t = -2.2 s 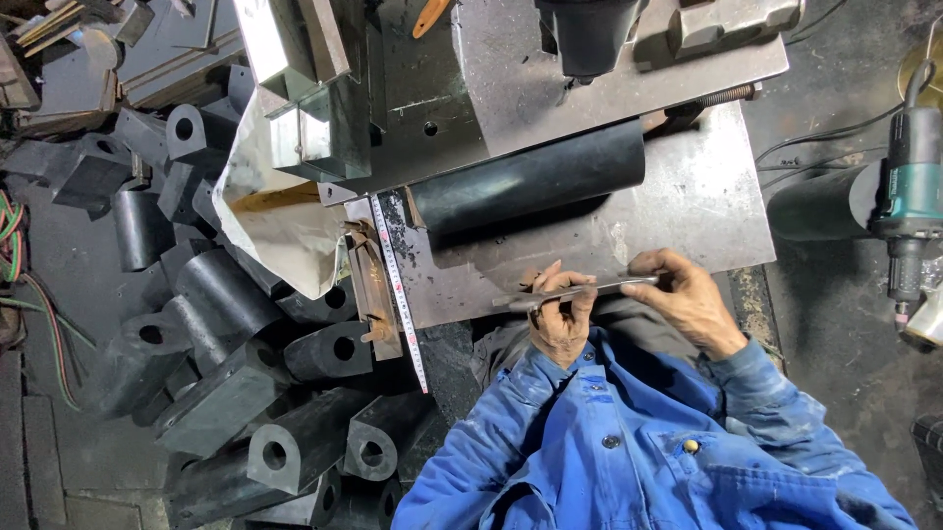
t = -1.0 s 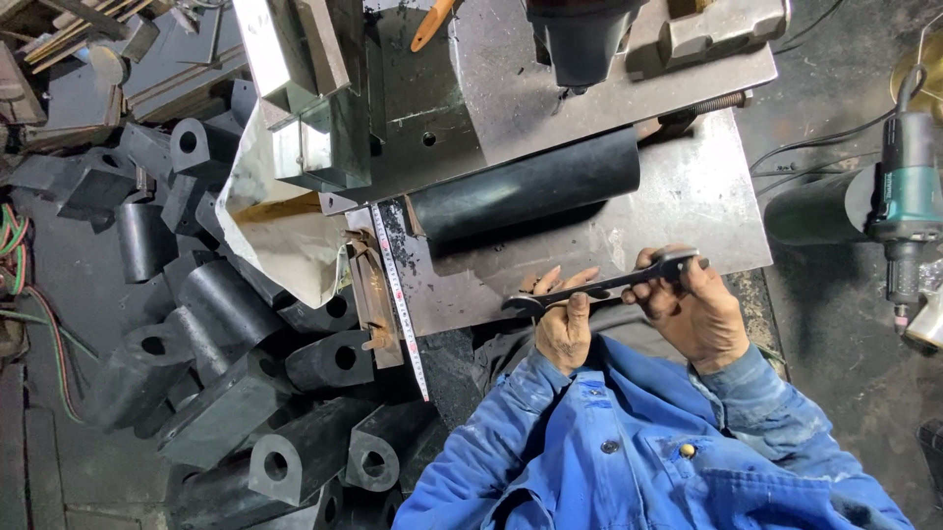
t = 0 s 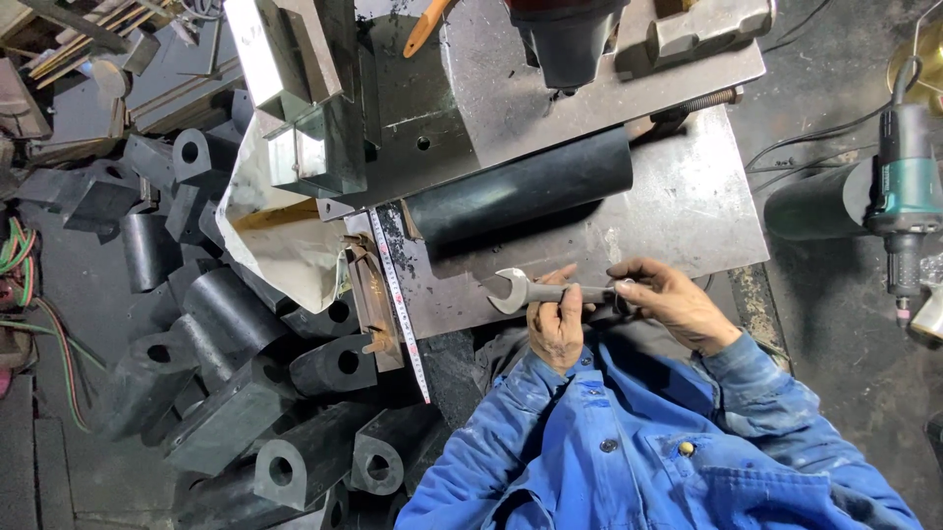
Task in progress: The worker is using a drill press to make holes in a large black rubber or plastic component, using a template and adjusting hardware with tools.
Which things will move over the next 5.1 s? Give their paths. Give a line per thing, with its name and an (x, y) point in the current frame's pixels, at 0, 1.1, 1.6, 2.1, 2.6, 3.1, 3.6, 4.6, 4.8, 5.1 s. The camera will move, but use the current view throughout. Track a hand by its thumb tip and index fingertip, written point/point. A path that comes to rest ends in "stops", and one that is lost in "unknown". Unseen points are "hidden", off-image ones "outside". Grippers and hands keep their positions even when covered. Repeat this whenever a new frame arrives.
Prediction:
steel double open-ended wrench: (572, 293) (582, 289) (578, 293) (582, 293) (583, 302) (589, 298) (606, 271) (651, 259) (640, 264) (615, 267)
left hand: (575, 288)/(577, 272) (588, 286)/(578, 272) (585, 291)/(582, 284) (601, 287)/(588, 281) (585, 289)/(589, 283) (602, 299)/(596, 271) (613, 293)/(596, 264) (641, 323)/(613, 272) (637, 326)/(611, 286) (612, 321)/(584, 288)
right hand: (621, 289)/(611, 274) (625, 296)/(628, 280) (611, 299)/(604, 270) (610, 295)/(615, 281) (602, 301)/(607, 282) (600, 297)/(604, 265) (604, 278)/(609, 260) (654, 245)/(649, 246) (646, 247)/(630, 258) (636, 269)/(639, 251)

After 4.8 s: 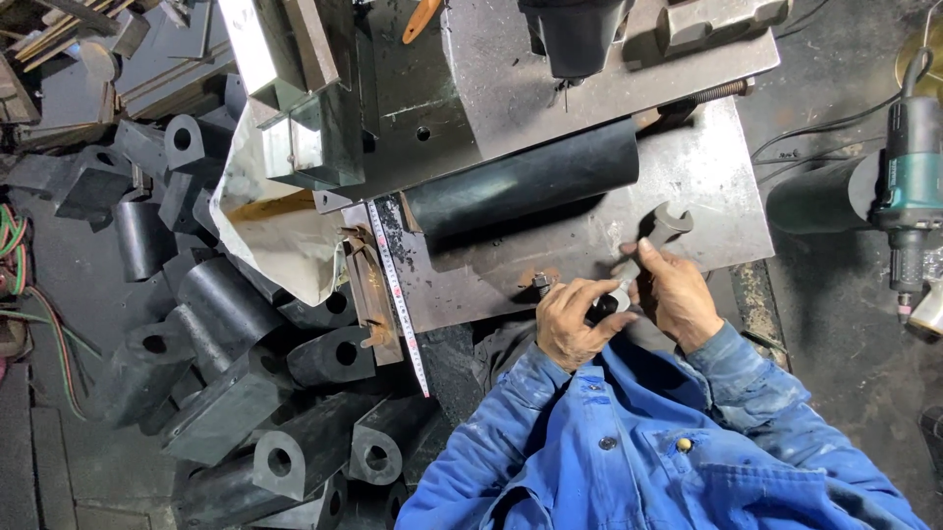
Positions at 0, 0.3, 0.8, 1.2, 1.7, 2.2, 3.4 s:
steel double open-ended wrench: (641, 261) (615, 264) (657, 244) (626, 264) (606, 285) (640, 252) (607, 290)
left hand: (637, 323)/(612, 283) (613, 318)/(585, 285) (630, 302)/(604, 257) (599, 297)/(605, 280) (601, 308)/(591, 257) (645, 329)/(620, 277) (612, 293)/(598, 273)
right hand: (647, 244)/(630, 255) (636, 266)/(639, 247) (647, 249)/(634, 245) (646, 261)/(631, 268) (631, 283)/(613, 252) (645, 249)/(631, 259) (621, 289)/(608, 266)

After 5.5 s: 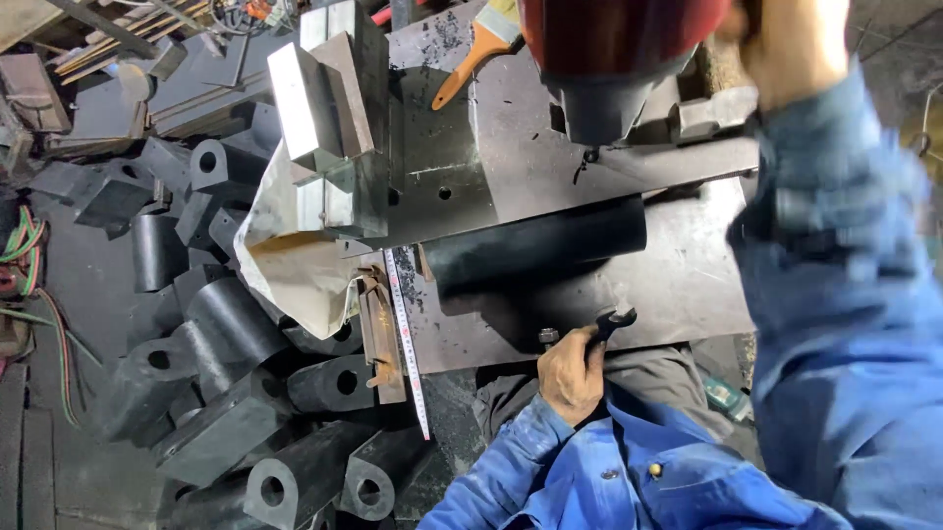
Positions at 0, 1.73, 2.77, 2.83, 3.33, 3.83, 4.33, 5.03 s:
steel double open-ended wrench: (597, 333) (595, 337) (582, 345) (585, 346) (610, 367) (602, 356) (601, 342) (579, 345)
left hand: (600, 343)/(595, 331) (598, 345)/(587, 336) (584, 351)/(580, 340) (585, 352)/(582, 334) (623, 387)/(612, 365) (599, 376)/(593, 363) (589, 354)/(590, 344) (573, 347)/(575, 332)
right hand: outside/(757, 7) (738, 100)/(742, 86) (612, 379)/(619, 349) (610, 377)/(620, 347) (628, 348)/(644, 329) (625, 347)/(631, 313) (634, 339)/(640, 311) (640, 329)/(631, 327)

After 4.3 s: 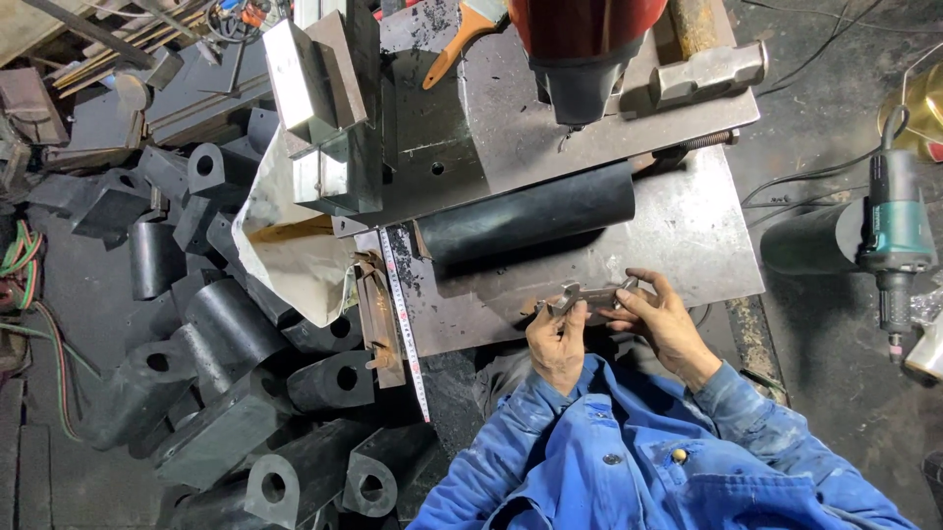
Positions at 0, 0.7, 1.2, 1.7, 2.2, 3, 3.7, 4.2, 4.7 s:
steel double open-ended wrench: (592, 297) (571, 305) (580, 306) (577, 305) (576, 307) (586, 308) (574, 314) (575, 309) (564, 315)
left hand: (581, 304)/(581, 297) (565, 300)/(566, 287) (580, 298)/(565, 271) (570, 295)/(572, 273) (589, 298)/(584, 284) (604, 300)/(590, 294) (582, 300)/(579, 294) (590, 300)/(576, 280) (569, 305)/(575, 293)
right hand: (625, 294)/(629, 272) (630, 289)/(622, 290) (635, 303)/(631, 283) (633, 303)/(625, 294) (617, 332)/(609, 325) (614, 323)/(623, 320) (605, 339)/(611, 330) (605, 339)/(611, 338) (594, 349)/(601, 340)

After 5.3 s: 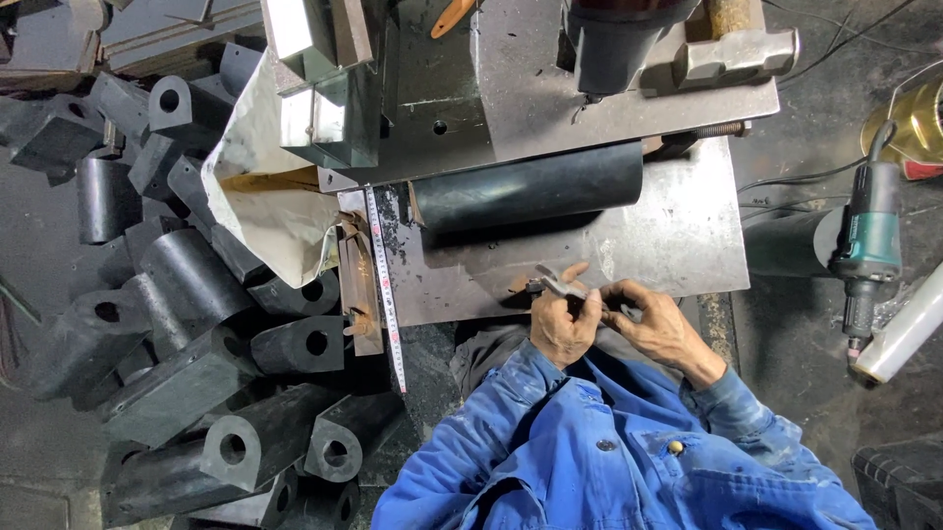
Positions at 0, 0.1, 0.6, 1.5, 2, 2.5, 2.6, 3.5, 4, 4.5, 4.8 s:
steel double open-ended wrench: (581, 296) (583, 294) (606, 290) (627, 261) (600, 289) (593, 296) (586, 296) (582, 304) (586, 296) (594, 310) (600, 324)
left hand: (595, 294)/(588, 290) (593, 296)/(588, 293) (607, 294)/(595, 266) (630, 284)/(617, 248) (592, 303)/(585, 262) (605, 295)/(588, 263) (595, 292)/(582, 261) (594, 293)/(591, 264) (611, 293)/(591, 266) (615, 300)/(603, 275) (608, 307)/(608, 276)
right hand: (607, 313)/(606, 299) (607, 313)/(606, 295) (611, 290)/(620, 277) (626, 275)/(637, 256) (598, 294)/(605, 275) (597, 292)/(600, 274) (598, 294)/(593, 274) (596, 295)/(598, 275) (597, 295)/(605, 281) (599, 296)/(605, 281) (606, 297)/(595, 286)

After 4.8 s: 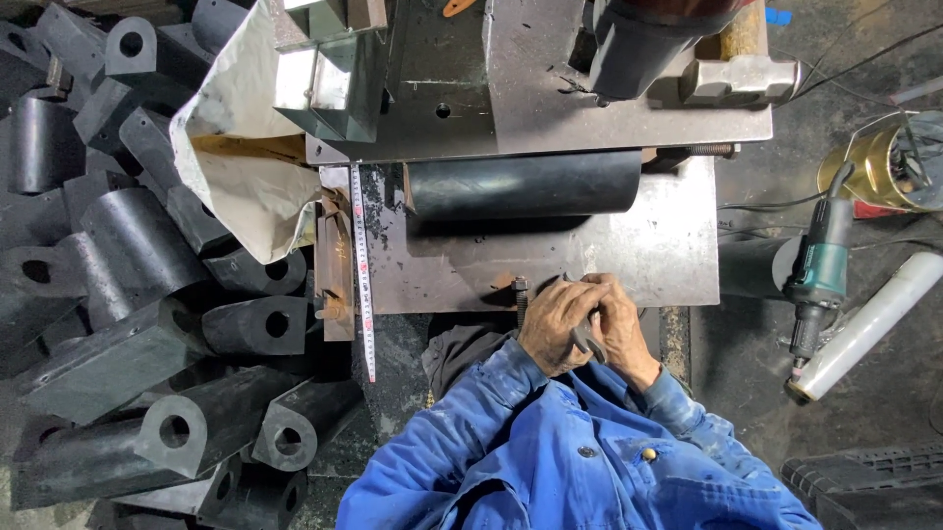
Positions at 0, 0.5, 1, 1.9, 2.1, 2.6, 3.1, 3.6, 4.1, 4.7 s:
steel double open-ended wrench: (585, 333) (554, 308) (556, 310) (550, 309) (551, 307) (549, 305) (548, 307) (533, 290) (498, 259) (498, 254)
small black rubber shaving: (575, 85) (575, 85) (594, 102) (594, 152) (594, 164) (634, 181) (656, 209) (624, 225) (608, 254) (548, 271)
left hand: (596, 316)/(601, 285) (568, 299)/(569, 262) (567, 302)/(570, 262) (567, 299)/(568, 263) (558, 302)/(567, 263) (562, 295)/(568, 264) (561, 291)/(567, 263) (555, 285)/(561, 265) (478, 249)/(485, 241) (531, 281)/(533, 265)
right hand: (591, 306)/(581, 294) (591, 277)/(586, 251) (542, 129)/(590, 83) (554, 128)/(566, 129) (601, 152)/(605, 155) (645, 173)/(634, 164) (674, 180)/(648, 207) (635, 211)/(628, 201) (611, 236)/(602, 245) (551, 274)/(554, 285)

